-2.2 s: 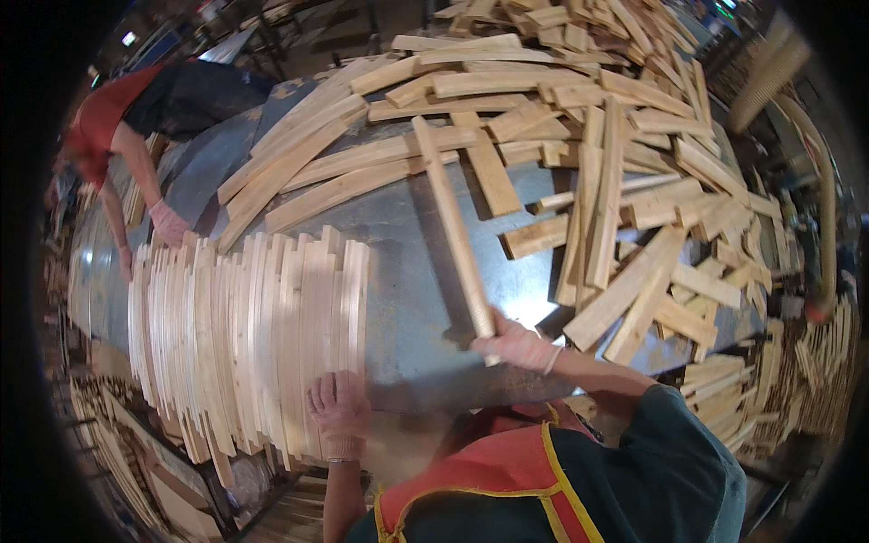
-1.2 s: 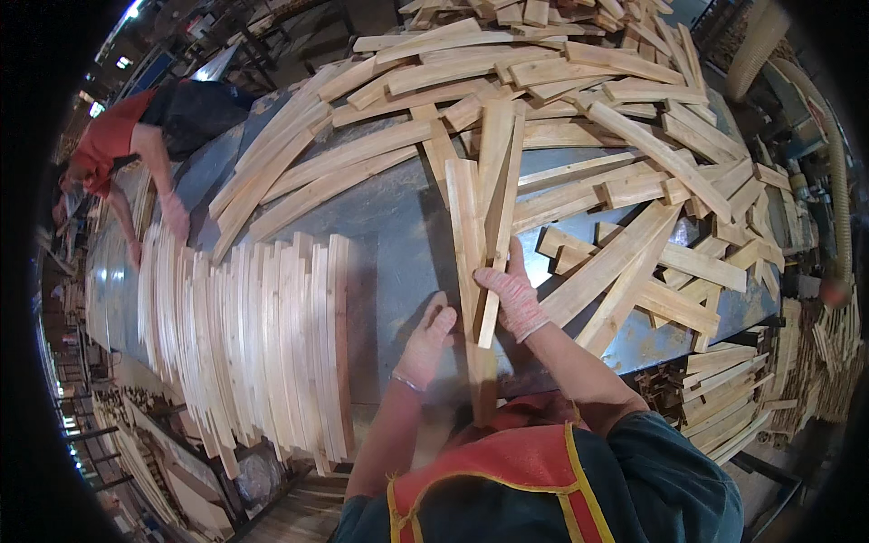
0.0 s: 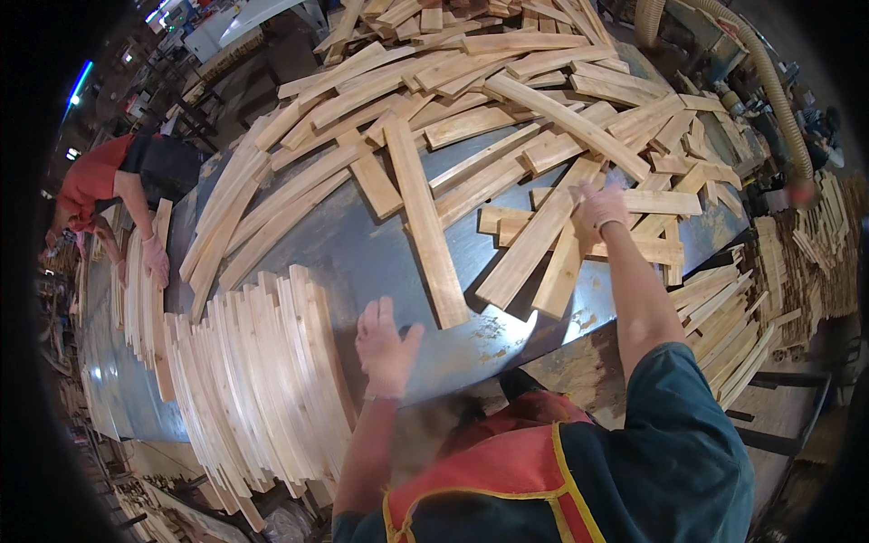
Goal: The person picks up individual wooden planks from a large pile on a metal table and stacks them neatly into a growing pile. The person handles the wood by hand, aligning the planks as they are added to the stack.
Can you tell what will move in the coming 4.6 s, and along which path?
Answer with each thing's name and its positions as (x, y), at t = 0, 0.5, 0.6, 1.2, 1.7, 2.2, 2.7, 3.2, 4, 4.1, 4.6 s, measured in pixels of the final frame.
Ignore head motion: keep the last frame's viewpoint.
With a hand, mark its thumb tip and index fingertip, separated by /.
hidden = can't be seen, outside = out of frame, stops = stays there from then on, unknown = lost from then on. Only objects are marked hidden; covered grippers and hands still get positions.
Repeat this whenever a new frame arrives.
long wooden plank: (425, 221) (430, 232) (419, 262) (351, 380) (333, 375) hidden hidden hidden hidden hidden hidden
pair of wide wooden planks: (554, 238) (489, 243) (491, 303) (404, 348) (349, 375) (354, 380) (354, 380) hidden hidden hidden hidden
pale wooden plank: (568, 122) (568, 122) (568, 122) (568, 122) (535, 172) (467, 246) (409, 339) (384, 384) hidden hidden hidden
pale wooden planks: hidden (625, 160) (625, 160) (625, 160) (625, 160) (595, 170) (525, 266) (358, 429) hidden hidden hidden
bundle of aligned planks: hidden hidden hidden hidden hidden hidden (319, 395) (352, 405) (379, 347) (376, 345) (259, 227)
left hand: (415, 330)/(383, 300) (463, 335)/(424, 298) (446, 380)/(415, 340) (387, 472)/(378, 438) (415, 406)/(379, 377) (512, 338)/(475, 297) (445, 427)/(420, 391) (345, 476)/(324, 481) (359, 350)/(331, 358) (359, 349)/(329, 355) (271, 391)/(221, 356)
right hand: (576, 183)/(606, 190) (529, 205)/(552, 198) (524, 254)/(546, 224) (394, 360)/(390, 312) (542, 211)/(560, 178) (599, 186)/(595, 152) (564, 281)/(543, 233) (382, 364)/(400, 347) (402, 313)/(412, 291) (403, 310)/(411, 290) (410, 277)/(403, 217)

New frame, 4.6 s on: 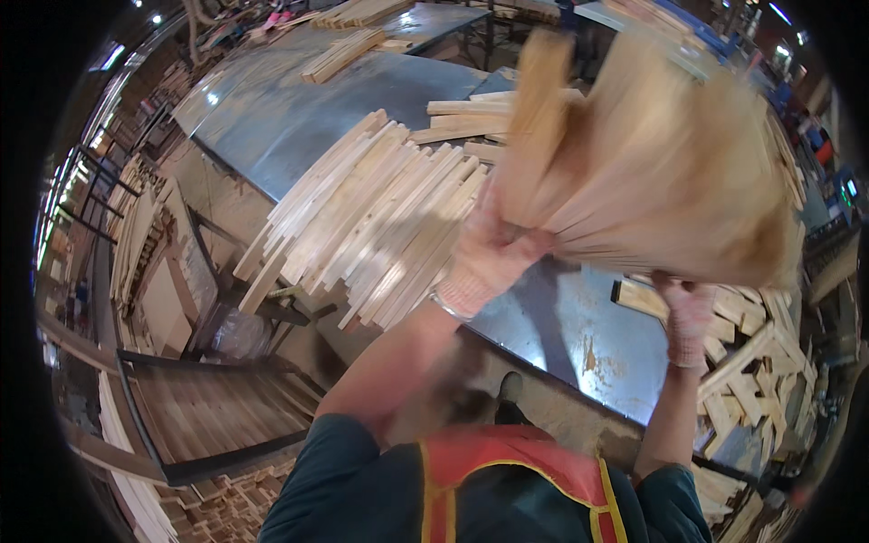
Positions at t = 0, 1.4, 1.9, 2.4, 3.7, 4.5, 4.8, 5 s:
bundle of aligned planks: (645, 170) (508, 306) (504, 309) (504, 309) (501, 272) (376, 145) (350, 158) (350, 158)
thin wooden plank: hidden (647, 377) (574, 332) (572, 307) (556, 299) hidden hidden hidden
left hand: (550, 242)/(515, 181) (459, 385)/(458, 350) (512, 423)/(511, 424) (554, 383)/(556, 353) (534, 360)/(544, 334) (379, 224)/(383, 193) (376, 214)/(382, 182) (398, 237)/(409, 206)
right hand: (666, 281)/(677, 251) (625, 413)/(649, 394) (564, 350)/(569, 347) (537, 348)/(542, 332) (542, 306)/(549, 313) (362, 200)/(385, 202) (551, 217)/(572, 214) (659, 263)/(666, 276)

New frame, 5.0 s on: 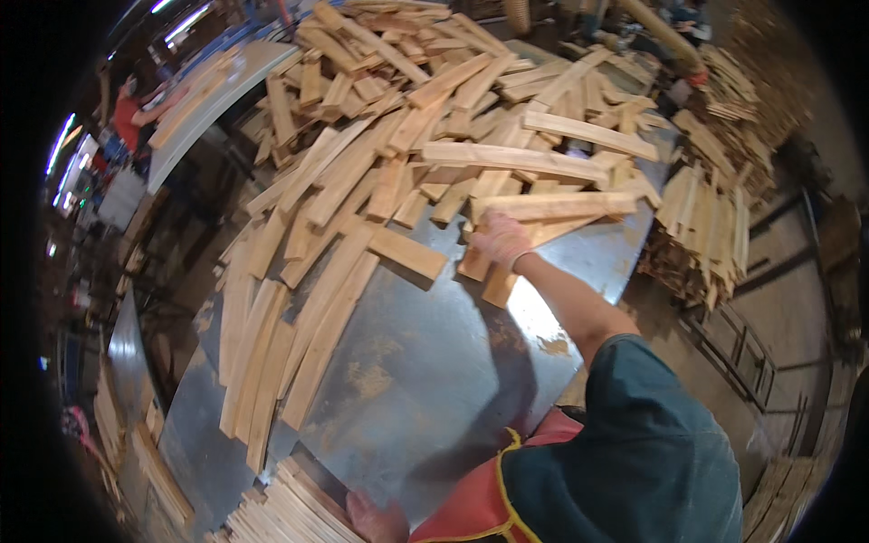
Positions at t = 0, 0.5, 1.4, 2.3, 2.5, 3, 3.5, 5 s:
wooden plank: (554, 206) (537, 229) (339, 520) (350, 515) (350, 515) hidden hidden hidden
long wooden plank: hidden (471, 198) (471, 198) (415, 393) (399, 435) (347, 495) hidden hidden
pale wooden plank: (513, 160) (513, 160) (513, 160) (422, 272) (433, 264) (422, 296) (480, 260) (344, 488)
wooden plank: hidden hidden hidden hidden hidden hidden (420, 284) (347, 495)
left hand: (391, 504)/(356, 489) (423, 460)/(400, 435) (373, 530)/(340, 527) (435, 464)/(410, 440) (433, 496)/(430, 472) (391, 521)/(361, 514) (387, 373)/(355, 340) (393, 513)/(363, 516)
right hand: (468, 237)/(481, 228) (478, 263)/(458, 233) (419, 403)/(413, 373) (464, 263)/(442, 228) (472, 277)/(445, 248) (450, 318)/(436, 292) (525, 249)/(543, 237) (389, 512)/(373, 503)

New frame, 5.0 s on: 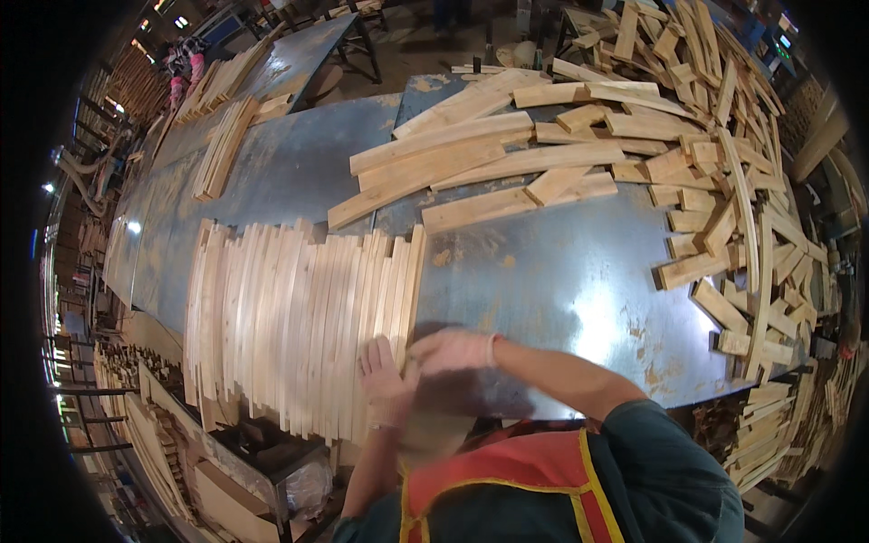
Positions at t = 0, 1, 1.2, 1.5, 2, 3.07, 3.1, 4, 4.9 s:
long tan wooden plank: (523, 166) (529, 208) (541, 258) (430, 340) (442, 353) (354, 375) (342, 376) (294, 373) (294, 373)
flat wooden plank: (516, 202) (516, 202) (516, 202) (516, 202) (516, 202) (516, 202) (516, 202) (481, 364) (434, 359)
very long wooden plank: (744, 224) (744, 224) (744, 224) (744, 224) (744, 224) (744, 224) (744, 224) (744, 224) (576, 252)
left hand: (410, 365)/(383, 341) (401, 363)/(392, 344) (408, 366)/(388, 340) (428, 364)/(396, 333) (455, 395)/(452, 371) (346, 375)/(361, 367) (337, 380)/(353, 369) (462, 393)/(433, 369) (448, 386)/(425, 355)
right hand: (421, 362)/(410, 340) (569, 239)/(564, 200) (553, 278)/(539, 261) (435, 405)/(436, 373) (613, 267)/(613, 242) (442, 393)/(445, 368) (451, 379)/(454, 356) (493, 361)/(514, 340) (535, 263)/(530, 241)

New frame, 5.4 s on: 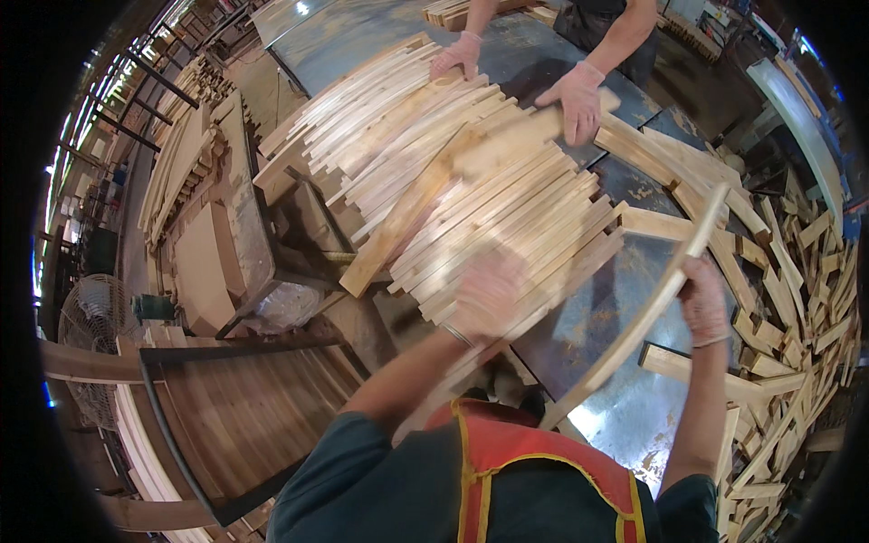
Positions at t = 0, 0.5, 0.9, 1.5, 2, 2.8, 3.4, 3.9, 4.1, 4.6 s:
long tan wooden plank: (411, 210) (418, 206) (480, 227) (514, 255) (522, 247) hidden hidden hidden hidden hidden
very long wooden plank: (645, 312) (533, 293) (534, 283) (540, 265) (540, 269) hidden hidden hidden hidden hidden
plank with a broken end: (530, 133) (530, 133) (530, 133) (530, 133) (552, 167) outside outside outside outside hidden
flat wooden plank: hidden hidden hidden (681, 228) (681, 228) (705, 332) (699, 309) (701, 321) (705, 323) (710, 353)
left hand: (510, 289)/(512, 267) (388, 264)/(378, 262) (421, 317)/(407, 300) (479, 311)/(463, 263) (494, 220)/(480, 191) (659, 351)/(689, 316) (644, 377)/(670, 344) (650, 388)/(669, 352) (655, 391)/(673, 354) (642, 391)/(657, 359)
right hand: (686, 258)/(675, 246) (570, 231)/(563, 234) (573, 241)/(564, 244) (568, 246)/(582, 250) (581, 343)/(592, 331) outside outside outside outside outside

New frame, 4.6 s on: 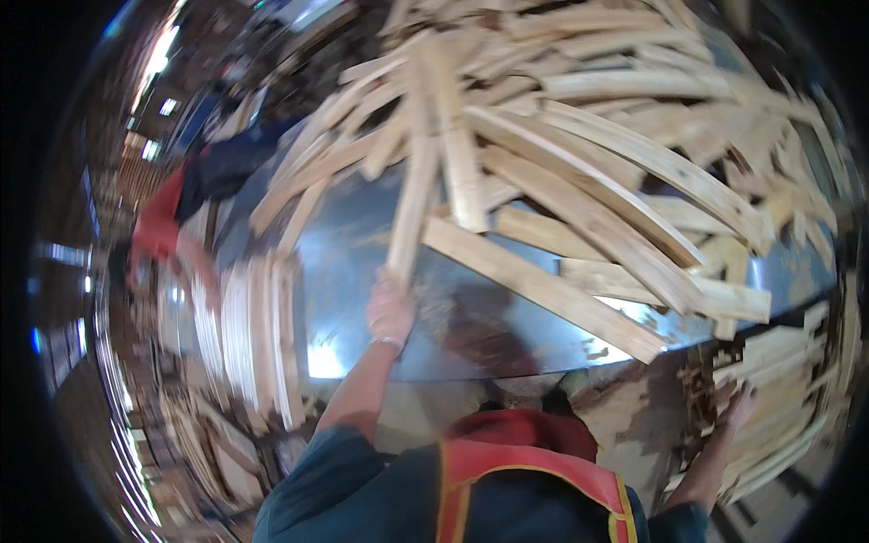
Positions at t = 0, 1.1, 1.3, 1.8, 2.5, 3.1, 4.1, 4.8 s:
flat wooden plank: (414, 204) (354, 278) (372, 282) (326, 304) (280, 337) (280, 337) (280, 337) hidden
knotty wooden plank: (455, 136) (455, 136) (456, 131) (336, 293) (291, 336) (291, 336) (291, 336) hidden
long wooden plank: hidden (388, 152) (388, 152) (388, 152) (388, 152) (333, 233) (306, 313) (295, 328)
pinkish wooden plank: (597, 224) (597, 224) (597, 224) (597, 224) (597, 224) (565, 240) (329, 305) (311, 327)
tan wooden plank: hidden (566, 187) (566, 187) (566, 187) (566, 187) (566, 187) (566, 187) (468, 204)
left hand: (405, 303)/(376, 277) (380, 341)/(392, 326) (394, 315)/(406, 309) (357, 332)/(365, 325) (376, 283)/(361, 262) (375, 272)/(373, 267) (344, 321)/(329, 312) (321, 352)/(300, 329)
right hand: (744, 377)/(745, 378) (390, 279)/(409, 240) (461, 193)/(476, 153) (366, 363)/(373, 325) (617, 298)/(651, 247) (614, 302)/(631, 258) (346, 360)/(360, 337) (470, 211)/(462, 198)

